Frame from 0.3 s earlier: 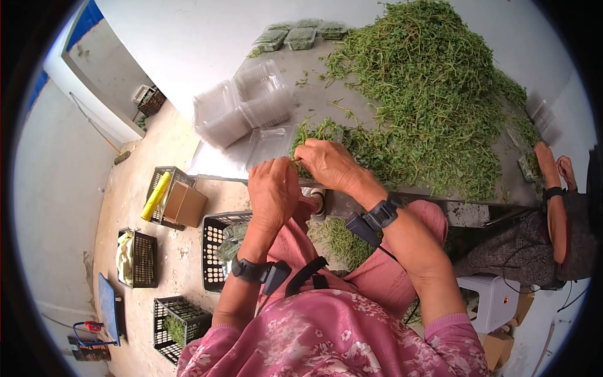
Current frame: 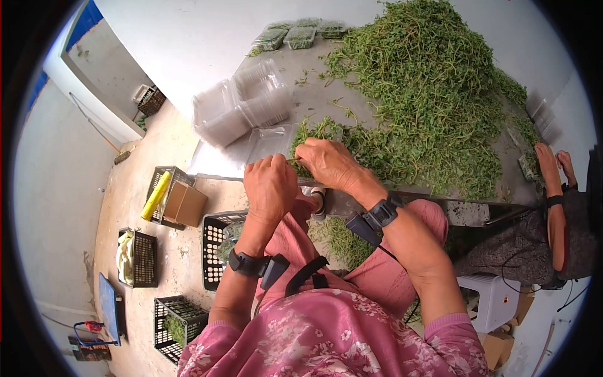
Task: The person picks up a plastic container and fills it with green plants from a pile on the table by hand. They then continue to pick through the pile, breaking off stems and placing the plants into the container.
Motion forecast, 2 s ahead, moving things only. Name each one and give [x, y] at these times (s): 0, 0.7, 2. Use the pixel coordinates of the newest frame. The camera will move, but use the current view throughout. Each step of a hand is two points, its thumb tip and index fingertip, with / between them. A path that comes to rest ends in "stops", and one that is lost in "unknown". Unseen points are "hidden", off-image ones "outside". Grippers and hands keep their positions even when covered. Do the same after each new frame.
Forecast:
green plant sprig: [293, 161] [297, 159] [313, 144]
left hand: [285, 165]/[283, 166] [287, 165]/[284, 168] [315, 202]/[317, 197]
right hand: [304, 158]/[306, 157] [308, 153]/[309, 155] [317, 142]/[316, 135]

